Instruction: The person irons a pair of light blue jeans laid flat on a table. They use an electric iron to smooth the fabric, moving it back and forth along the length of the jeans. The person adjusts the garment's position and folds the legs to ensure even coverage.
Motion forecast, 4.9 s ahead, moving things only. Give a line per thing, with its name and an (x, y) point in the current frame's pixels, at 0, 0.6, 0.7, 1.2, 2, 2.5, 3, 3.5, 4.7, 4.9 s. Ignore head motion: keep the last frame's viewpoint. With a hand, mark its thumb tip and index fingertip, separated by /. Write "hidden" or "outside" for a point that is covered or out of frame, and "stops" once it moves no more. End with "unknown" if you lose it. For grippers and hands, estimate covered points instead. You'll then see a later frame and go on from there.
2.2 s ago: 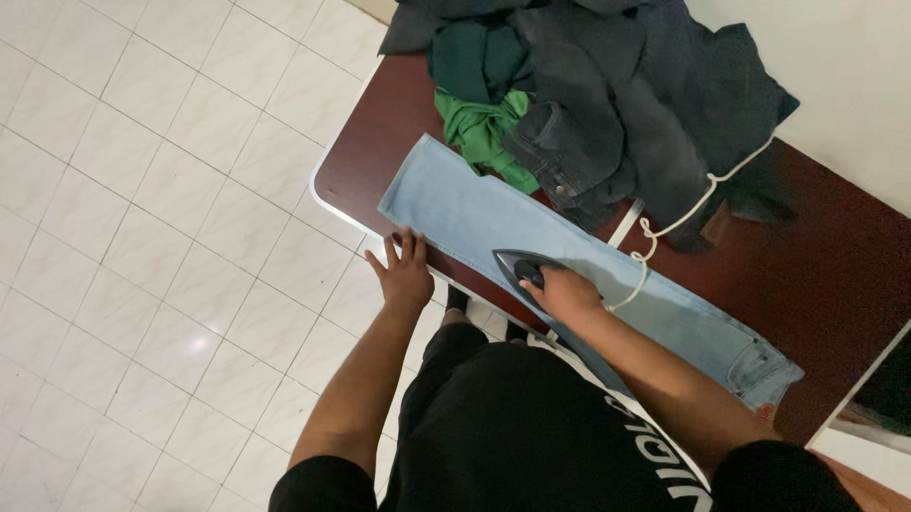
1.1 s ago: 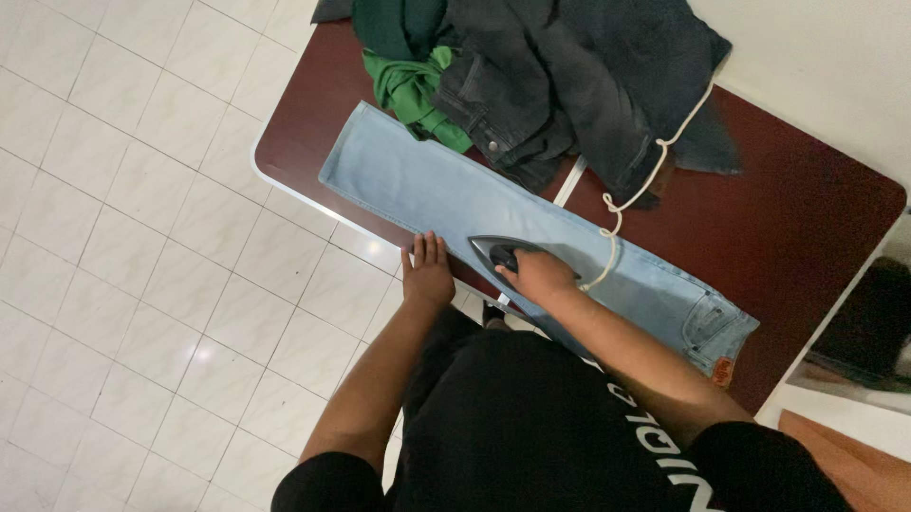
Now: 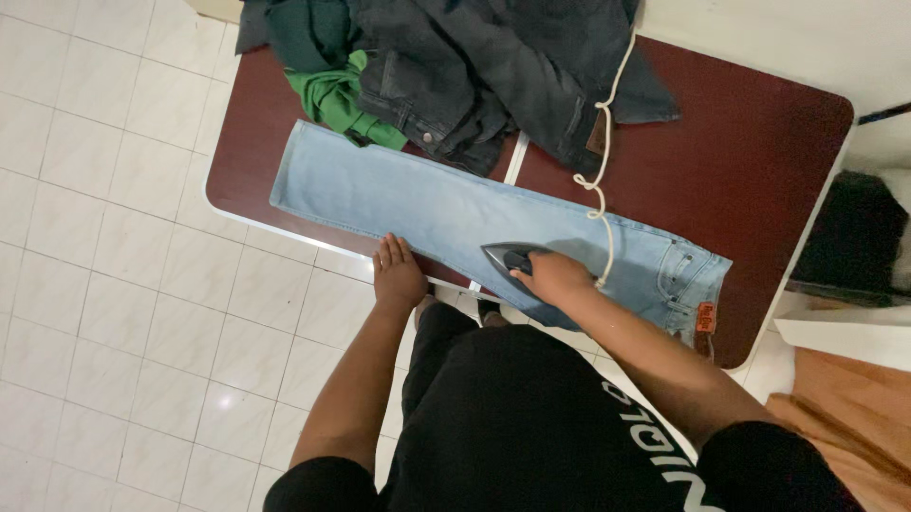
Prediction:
dark grey electric iron: (527, 265) (528, 265) (528, 265) (582, 277) (577, 261) (510, 239) (515, 251) (510, 228) (486, 214) (481, 221)
left hand: (412, 270)/(397, 237) (451, 267)/(431, 234) (461, 276)/(438, 237) (462, 270)/(446, 232) (456, 271)/(420, 214) (456, 270)/(410, 216) (450, 268)/(395, 218) (440, 264)/(398, 226) (422, 273)/(414, 238) (420, 272)/(413, 237)
right hand: (512, 274)/(533, 265) (512, 278)/(532, 266) (513, 278)/(534, 270) (568, 287)/(590, 282) (561, 267)/(585, 263) (491, 246)/(515, 241) (502, 272)/(520, 259) (494, 238)/(518, 231) (476, 213)/(502, 210) (468, 233)/(490, 222)

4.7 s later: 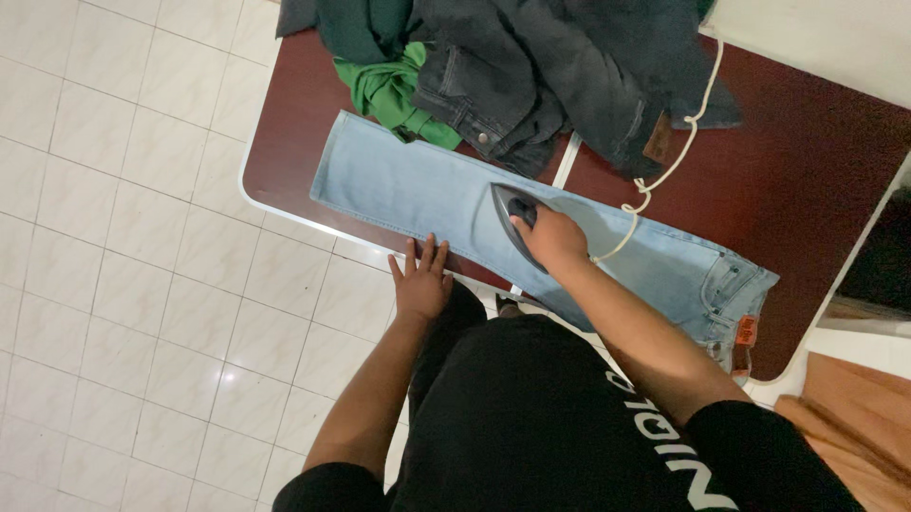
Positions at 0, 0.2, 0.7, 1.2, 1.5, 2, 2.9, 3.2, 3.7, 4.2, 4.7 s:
dark grey electric iron: (522, 222) (517, 229) (512, 217) (499, 231) (501, 208) (488, 216) (481, 198) (468, 215) (462, 195) (454, 191) (453, 215)
left hand: (450, 278)/(443, 241) (448, 276)/(443, 240) (436, 272)/(435, 239) (429, 268)/(426, 233) (423, 268)/(420, 234) (425, 264)/(418, 229) (416, 262)/(410, 230) (414, 261)/(406, 229) (411, 261)/(401, 230) (411, 260)/(400, 228) (406, 256)/(390, 225)
right hand: (513, 221)/(538, 217) (504, 241)/(525, 229) (501, 218)/(525, 212) (486, 249)/(506, 239) (490, 206)/(517, 202) (476, 230)/(497, 217) (470, 200)/(497, 195) (457, 233)/(476, 217) (448, 203)/(474, 189) (442, 197)/(468, 187) (440, 234)/(460, 219)

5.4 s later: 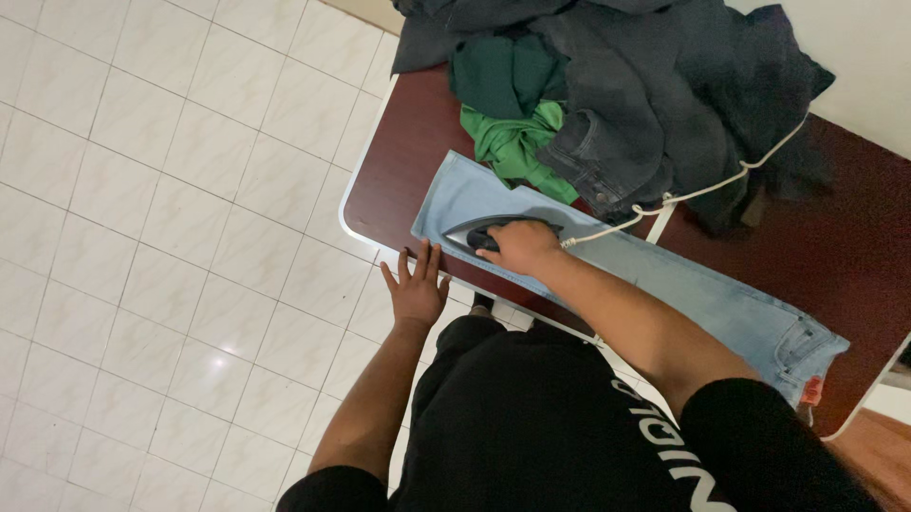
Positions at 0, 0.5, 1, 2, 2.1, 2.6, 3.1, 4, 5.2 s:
dark grey electric iron: (492, 236) (489, 209) (485, 197) (493, 212) (503, 224) (567, 258) (568, 264) (662, 310) (731, 370)
left hand: (448, 279)/(435, 245) (448, 281)/(435, 246) (447, 279)/(435, 246) (448, 279)/(436, 243) (448, 277)/(436, 243) (449, 257)/(425, 242) (499, 273)/(479, 227) (591, 324)/(577, 282) (642, 369)/(653, 333)
right hand: (479, 254)/(496, 237) (476, 213)/(499, 204) (472, 201)/(498, 193) (482, 215)/(508, 208) (490, 227)/(517, 219) (561, 257)/(585, 254) (556, 267)/(580, 265) (653, 316)/(671, 311) (722, 388)/(735, 378)

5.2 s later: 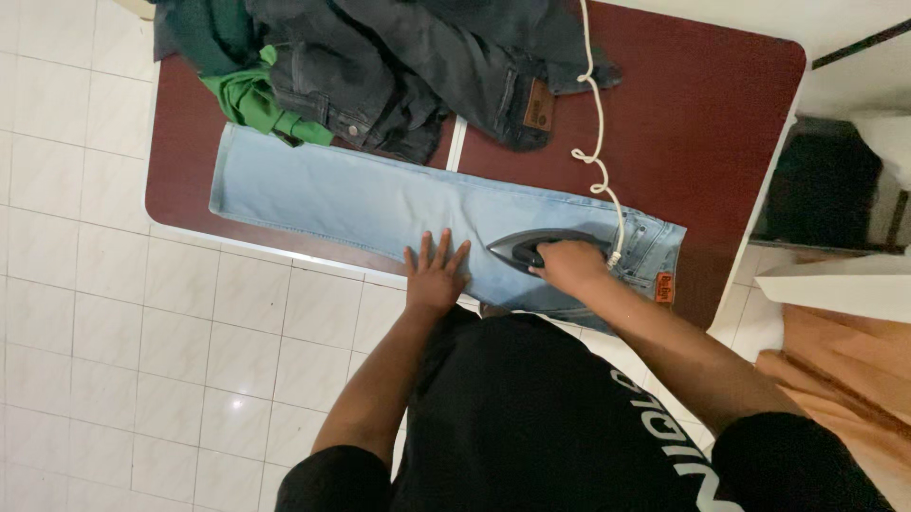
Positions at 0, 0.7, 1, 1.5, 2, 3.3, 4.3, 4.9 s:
dark grey electric iron: (538, 252) (510, 245) (508, 246) (494, 225) (502, 260) (481, 207) (468, 227) (459, 202)
left hand: (468, 280)/(466, 242) (442, 271)/(414, 235) (446, 271)/(398, 232) (445, 270)/(392, 232) (443, 273)/(381, 231) (394, 255)/(355, 227) stops
right hand: (531, 271)/(547, 259) (500, 257)/(519, 246) (497, 261)/(517, 249) (481, 231)/(508, 223) (493, 282)/(510, 266) (470, 207)/(494, 199) (460, 242)/(477, 226) (447, 206)/(472, 193)

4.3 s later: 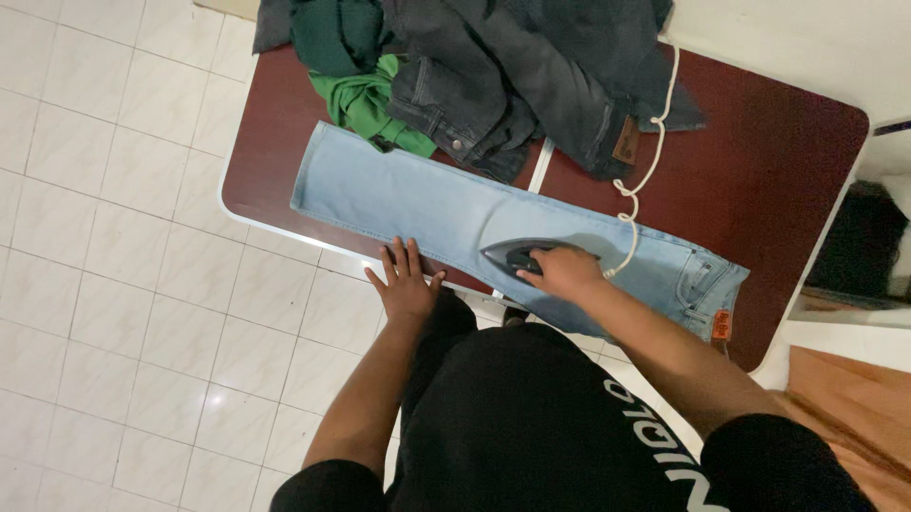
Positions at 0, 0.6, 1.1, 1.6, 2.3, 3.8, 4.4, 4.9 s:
dark grey electric iron: (530, 260) (524, 234) (505, 233) (495, 242) (487, 239) (474, 236) (459, 224) (454, 204)
left hand: (443, 272)/(409, 240) (443, 273)/(409, 240) (442, 273)/(409, 240) (437, 272)/(411, 240) (433, 273)/(410, 241) stops
right hand: (521, 274)/(536, 260) (514, 237)/(536, 227) (498, 236)/(520, 227) (488, 262)/(505, 244) (479, 251)/(497, 235) (465, 254)/(481, 237) (451, 239)/(466, 222) (444, 208)/(466, 196)

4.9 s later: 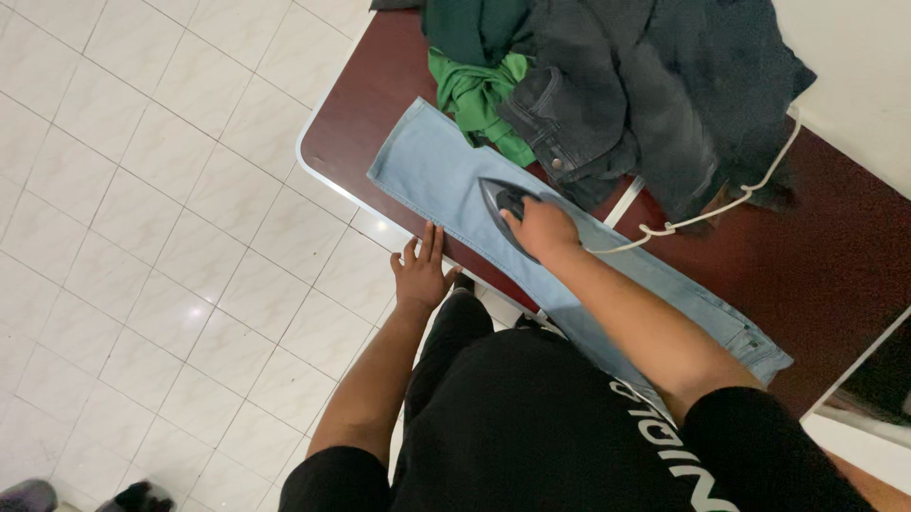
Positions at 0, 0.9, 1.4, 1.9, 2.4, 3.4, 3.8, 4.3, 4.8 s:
dark grey electric iron: (512, 212) (486, 218) (491, 192) (479, 195) (464, 204) (462, 177) (444, 195) (439, 193) (451, 167)
left hand: (461, 269)/(438, 226) (460, 271)/(436, 228) (460, 271)/(437, 227) (460, 273)/(438, 227) (460, 270)/(437, 226) (451, 271)/(439, 232) (448, 272)/(440, 228) (443, 270)/(440, 228) (436, 267)/(440, 230)
right hand: (502, 214)/(525, 208) (478, 228)/(496, 214) (482, 192)/(505, 176) (470, 196)/(492, 184) (452, 215)/(469, 199) (450, 175)/(474, 159) (433, 200)/(451, 185) (429, 204)/(448, 188) (440, 166)/(466, 158)

